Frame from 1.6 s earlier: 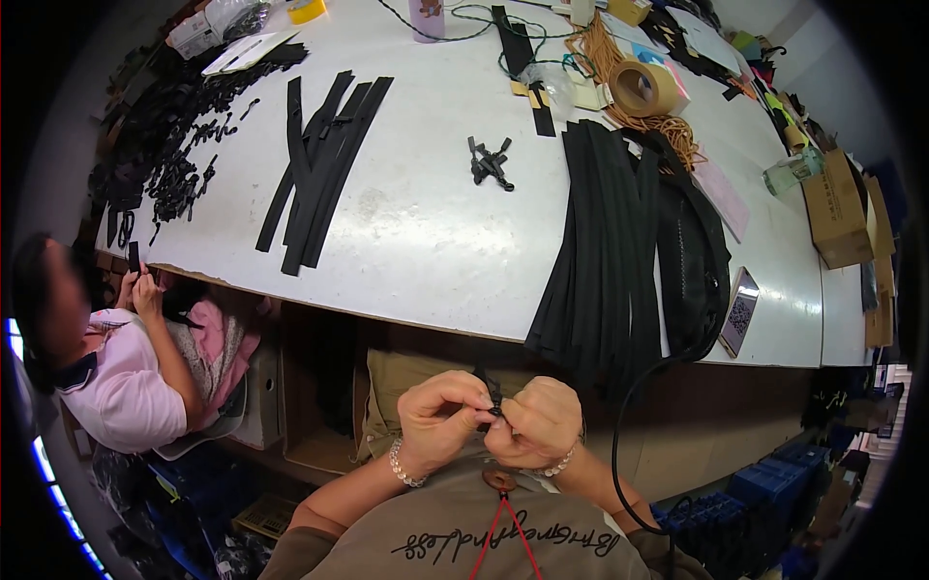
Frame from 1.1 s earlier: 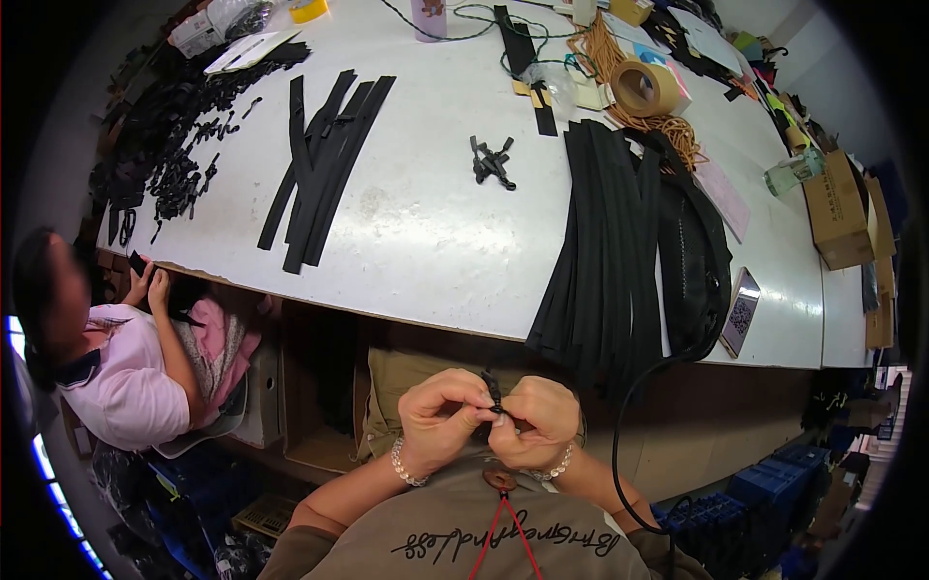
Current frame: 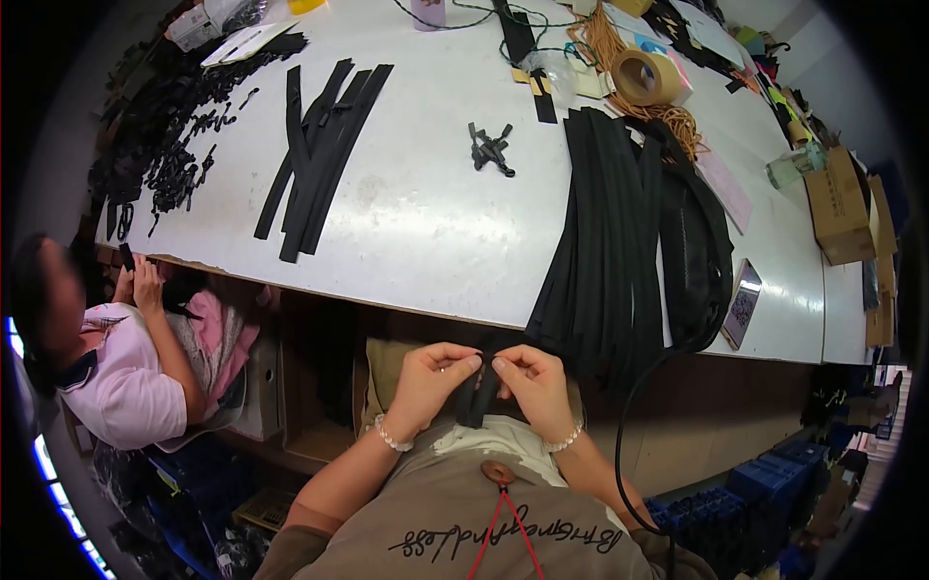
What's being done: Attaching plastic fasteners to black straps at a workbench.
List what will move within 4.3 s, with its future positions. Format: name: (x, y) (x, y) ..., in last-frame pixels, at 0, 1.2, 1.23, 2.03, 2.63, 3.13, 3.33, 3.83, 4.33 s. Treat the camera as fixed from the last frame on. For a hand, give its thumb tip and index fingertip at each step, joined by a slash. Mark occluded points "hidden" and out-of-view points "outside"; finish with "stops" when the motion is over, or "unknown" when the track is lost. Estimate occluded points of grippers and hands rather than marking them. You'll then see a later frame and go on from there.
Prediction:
left hand: (477, 361)/(480, 357) outside outside (475, 343)/(475, 346) (479, 340)/(484, 349) (478, 341)/(479, 344) (478, 342)/(479, 344) (479, 378)/(477, 372) (480, 372)/(477, 367)
right hand: (498, 365)/(496, 367) (506, 347)/(506, 356) (508, 347)/(509, 356) (497, 346)/(496, 349) (499, 345)/(498, 353) (498, 346)/(496, 349) (500, 346)/(498, 346) (505, 378)/(504, 370) (505, 375)/(505, 371)

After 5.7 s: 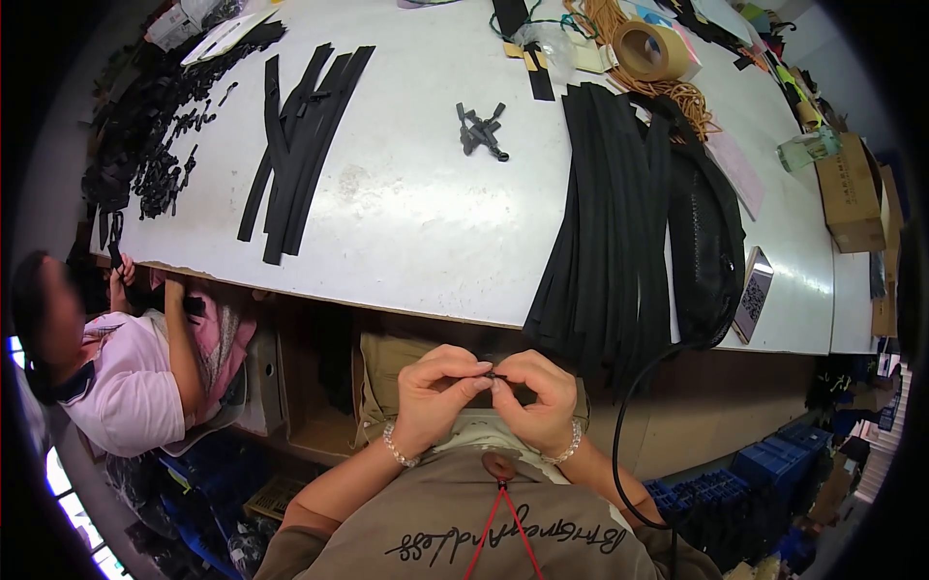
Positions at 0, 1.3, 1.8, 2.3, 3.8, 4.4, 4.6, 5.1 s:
black zipper strap: (489, 383) (499, 367) (498, 367) (486, 369) stops
left hand: (487, 384)/(487, 369) (493, 391)/(490, 384) (491, 388)/(488, 380) (478, 359)/(479, 354) (476, 335)/(477, 336) (472, 356)/(472, 350) (472, 359)/(472, 354) (490, 396)/(491, 373)
right hand: (498, 383)/(502, 375) (499, 392)/(506, 393) (501, 385)/(506, 389) (502, 361)/(501, 360) (500, 341)/(496, 347) (495, 357)/(495, 350) (495, 365)/(497, 356) (502, 388)/(505, 380)

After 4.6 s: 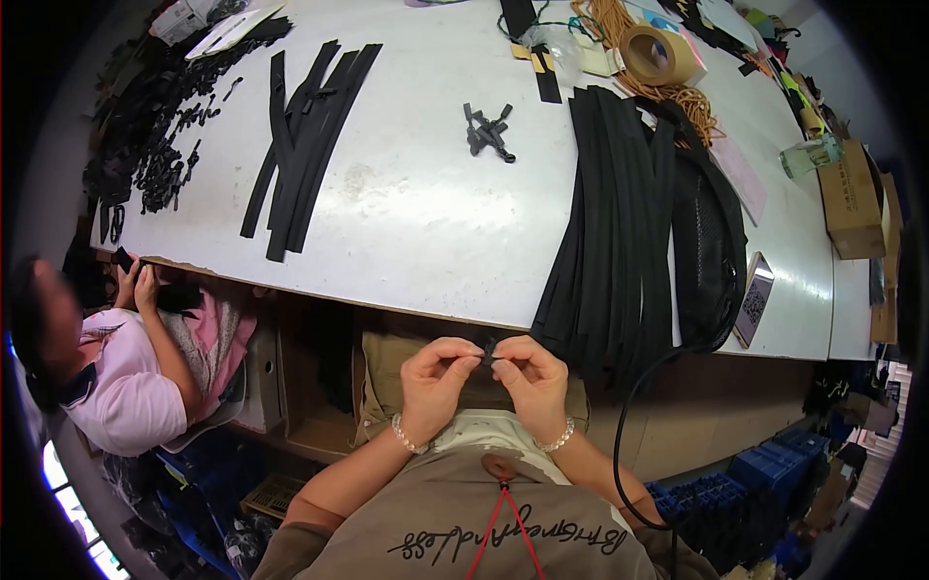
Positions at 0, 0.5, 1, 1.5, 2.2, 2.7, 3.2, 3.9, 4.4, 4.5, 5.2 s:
small black zipper slider: hidden hidden hidden (496, 392) (500, 403) (501, 403) (500, 395) (497, 394) (495, 412) (494, 413) (498, 386)
left hand: (474, 360)/(474, 354) (492, 396)/(493, 373) (492, 397)/(497, 382) (488, 397)/(490, 386) (493, 407)/(487, 396) (491, 404)/(488, 397) (489, 400)/(488, 394) (482, 393)/(483, 387) (485, 409)/(483, 406) (484, 409)/(482, 406) (482, 393)/(483, 382)
right hand: (497, 365)/(499, 357) (504, 389)/(508, 380) (503, 395)/(505, 391) (507, 395)/(506, 390) (506, 407)/(510, 407) (510, 407)/(512, 408) (506, 403)/(513, 397) (505, 401)/(508, 396) (499, 417)/(502, 408) (499, 418)/(503, 410) (503, 396)/(499, 378)

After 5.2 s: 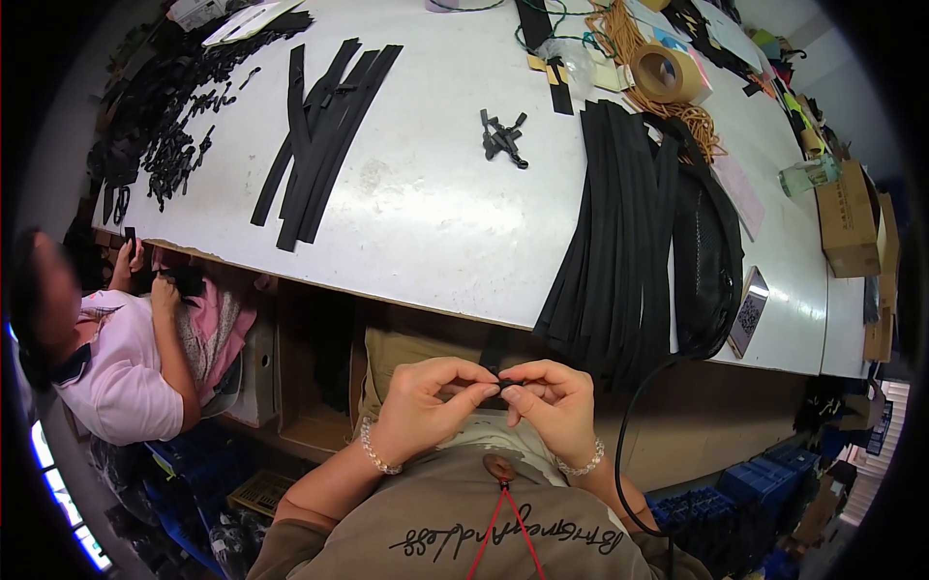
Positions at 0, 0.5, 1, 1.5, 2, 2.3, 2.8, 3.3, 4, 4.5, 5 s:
black zipper strap: (492, 364) (490, 357) (480, 354) (487, 357) (499, 365) (505, 372) (526, 364) (524, 424) (505, 420) (512, 399) (506, 399)
small black zipper slider: (504, 383) (507, 388) (504, 394) (503, 387) (505, 394) (506, 395) (530, 341) (532, 397) (531, 374) (528, 370) (526, 367)
left hand: (489, 389)/(489, 379) (493, 389)/(491, 384) (489, 391)/(490, 388) (485, 394)/(485, 386) (488, 400)/(492, 394) (490, 392)/(492, 388) (513, 354)/(517, 346) (510, 402)/(514, 402) (518, 386)/(524, 372) (518, 370)/(523, 361) (516, 378)/(511, 369)
right hand: (508, 392)/(505, 375) (508, 397)/(513, 383) (504, 403)/(512, 390) (507, 399)/(508, 380) (512, 403)/(513, 387) (518, 399)/(517, 385) (533, 358)/(543, 348) (545, 410)/(560, 419) (544, 393)/(553, 375) (550, 373)/(549, 366) (536, 386)/(544, 375)

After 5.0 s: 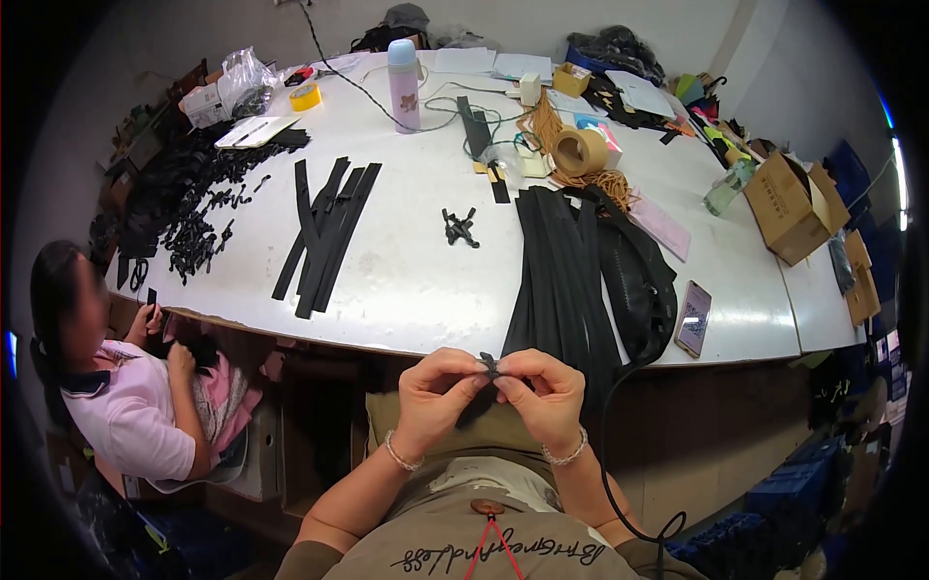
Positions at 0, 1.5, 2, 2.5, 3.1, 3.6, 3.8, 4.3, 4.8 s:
black zipper strap: (480, 396) (470, 409) (466, 423) (481, 418) (469, 423) (464, 423) (467, 417) (474, 412) (476, 409)
small black zipper slider: (491, 368) hidden hidden hidden hidden (476, 397) hidden hidden hidden
left hand: (485, 381)/(480, 371) (476, 391)/(475, 381) (477, 411)/(483, 396) (480, 419)/(478, 411) (471, 404)/(478, 390) (465, 408)/(465, 399) (465, 407)/(466, 400) (466, 384)/(470, 387) (468, 385)/(469, 387)
right hand: (501, 382)/(504, 371) (494, 391)/(497, 385) (481, 413)/(486, 408) (486, 421)/(491, 420) (487, 406)/(497, 413) (481, 411)/(484, 405) (484, 406)/(487, 399) (489, 383)/(483, 384) (487, 385)/(482, 384)

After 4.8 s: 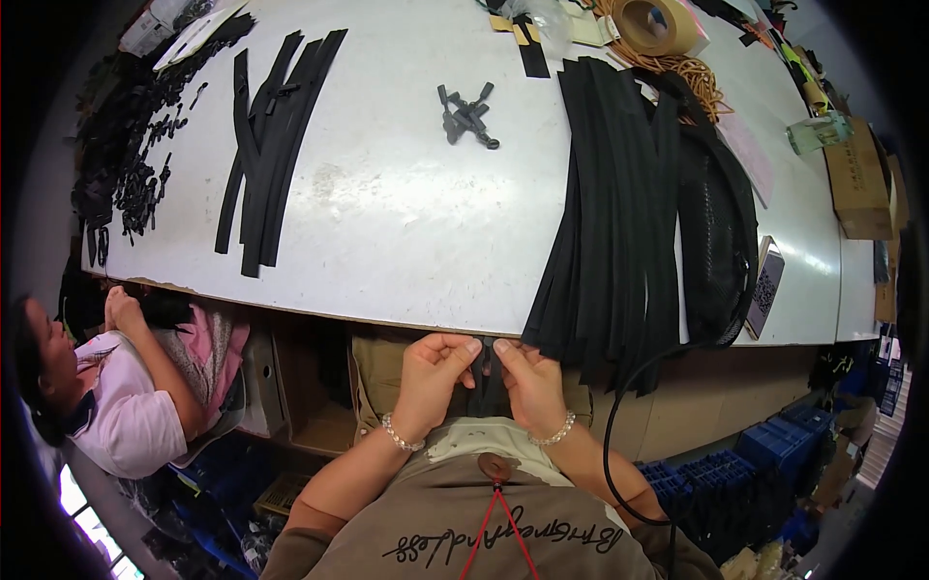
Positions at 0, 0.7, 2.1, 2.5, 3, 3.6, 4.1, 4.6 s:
black zipper strap: (486, 378) (487, 383) (490, 366) (488, 393) (526, 357) (582, 336) (537, 324) (527, 310)
small black zipper slider: hidden hidden hidden hidden hidden hidden (531, 275) (532, 326)
left hand: (476, 346)/(478, 346) (474, 379)/(473, 372) (481, 335)/(487, 332) (480, 370)/(487, 360) (543, 281)/(538, 272) (646, 136)/(612, 151) (538, 121)/(527, 145) (451, 146)/(490, 204)
right hand: (502, 344)/(495, 340) (500, 376)/(497, 369) (507, 334)/(506, 324) (496, 369)/(490, 371) (533, 306)/(542, 245) (607, 211)/(589, 200) (559, 320)/(553, 320) (535, 340)/(525, 346)

